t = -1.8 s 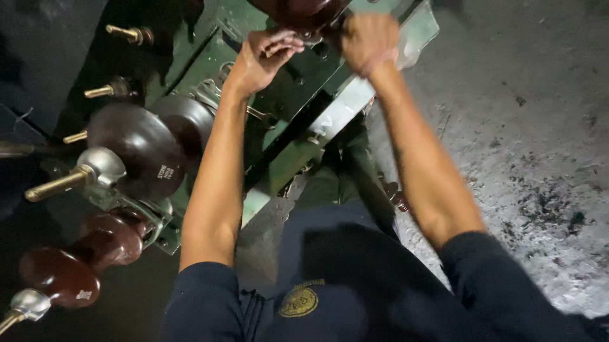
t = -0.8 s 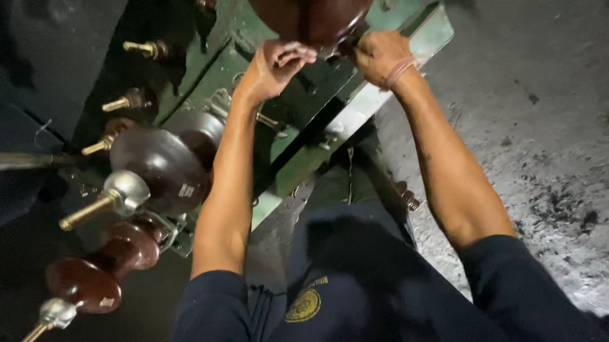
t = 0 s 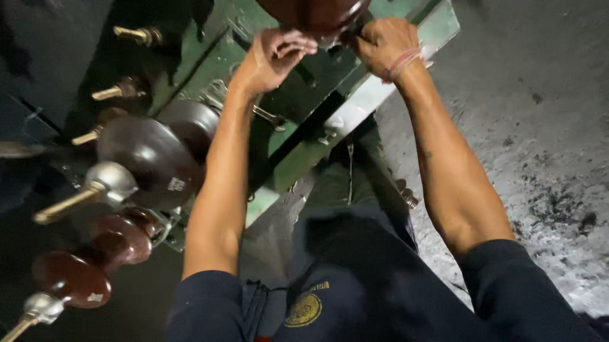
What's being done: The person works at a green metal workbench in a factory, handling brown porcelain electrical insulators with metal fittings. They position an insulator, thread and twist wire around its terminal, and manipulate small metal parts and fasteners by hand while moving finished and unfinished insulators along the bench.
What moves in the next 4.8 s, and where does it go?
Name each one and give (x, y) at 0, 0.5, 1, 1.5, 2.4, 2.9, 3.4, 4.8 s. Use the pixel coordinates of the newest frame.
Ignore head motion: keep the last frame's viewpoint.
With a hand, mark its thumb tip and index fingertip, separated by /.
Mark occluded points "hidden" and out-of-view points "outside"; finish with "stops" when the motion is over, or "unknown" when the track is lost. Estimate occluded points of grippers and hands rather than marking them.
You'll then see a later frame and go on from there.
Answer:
silver open-ended spanner: (388, 51) (385, 72) (400, 29) (360, 44) (400, 37) (390, 42) (423, 13) outside
left hand: (304, 52)/(308, 49) (323, 80)/(320, 58) (352, 61)/(346, 67) (343, 79)/(337, 79) (377, 62)/(373, 80) (366, 49)/(363, 75) (365, 54)/(357, 67) unknown
right hand: (349, 33)/(366, 43) (363, 51)/(366, 69) outside/(380, 19) (367, 24)/(354, 43) (369, 15)/(371, 32) (371, 18)/(374, 42) (378, 7)/(389, 28) outside

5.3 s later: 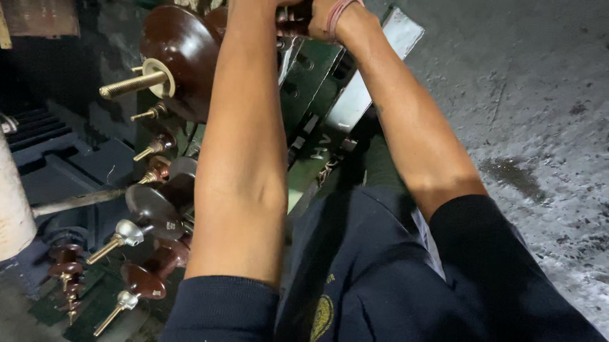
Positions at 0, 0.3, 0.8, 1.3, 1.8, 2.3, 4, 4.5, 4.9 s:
silver open-ended spanner: (354, 17) (357, 29) (361, 48) (377, 103) (397, 93) (391, 94) (364, 12) (316, 69) (355, 15)
right hand: (301, 29)/(301, 10) (286, 25)/(268, 19) (325, 35)/(331, 37) (361, 88)/(371, 106) (383, 76)/(385, 97) (378, 75)/(380, 100) (322, 28)/(340, 33) (302, 40)/(321, 52) (309, 21)/(338, 24)

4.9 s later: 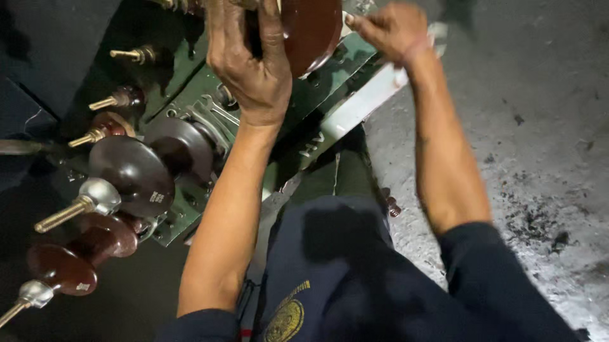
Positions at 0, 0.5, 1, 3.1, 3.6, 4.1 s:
silver open-ended spanner: (392, 28) (389, 18) (342, 67) (406, 33) (425, 4) (380, 49)
left hand: (267, 12)/outside (248, 11)/outside (238, 6)/outside unknown
right hand: (350, 19)/(370, 32) (356, 25)/(376, 31) (351, 36)/(352, 37) (386, 27)/(409, 49) (382, 16)/(401, 20) (353, 28)/(368, 51)

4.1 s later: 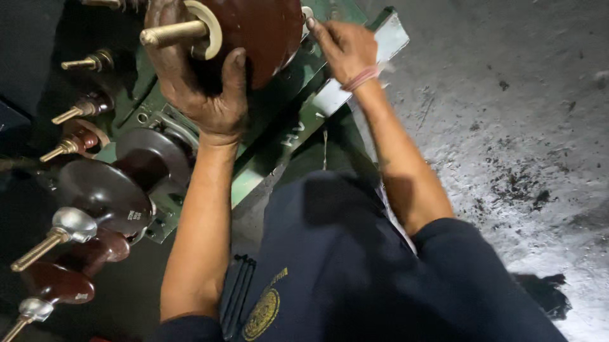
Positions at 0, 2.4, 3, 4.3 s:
silver open-ended spanner: (341, 43) (140, 188) stops
left hand: (243, 49)/(192, 12) (0, 132)/outside outside (29, 136)/(20, 132)

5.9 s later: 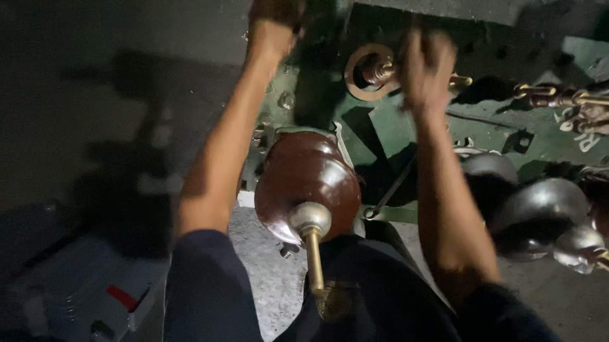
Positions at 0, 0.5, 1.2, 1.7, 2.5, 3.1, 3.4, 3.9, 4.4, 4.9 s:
thin metal wire: hidden hidden (345, 19) (355, 72) (500, 217) (567, 283) (595, 310) (546, 285) (455, 261) (387, 221)
left hand: (306, 19)/(308, 21) (319, 2)/(320, 4) outside (185, 1)/outside (487, 279)/(498, 270) (522, 290)/(510, 277) (530, 295)/(523, 284) (492, 276)/(486, 267) (395, 264)/(387, 257) (342, 267)/(332, 260)

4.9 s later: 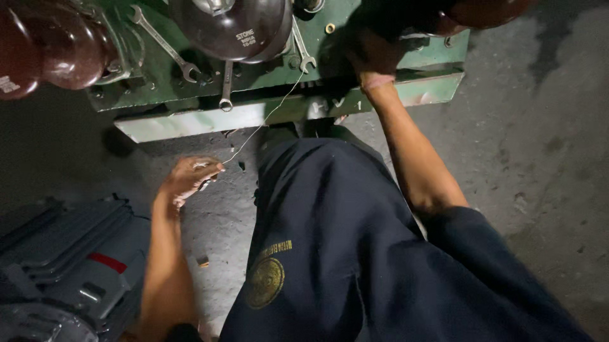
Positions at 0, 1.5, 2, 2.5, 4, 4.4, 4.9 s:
thin metal wire: (269, 116) outside outside hidden outside hidden hidden
left hand: (223, 167)/(223, 167) outside unknown
right hand: (346, 53)/(362, 34) outside outside outside outside outside outside

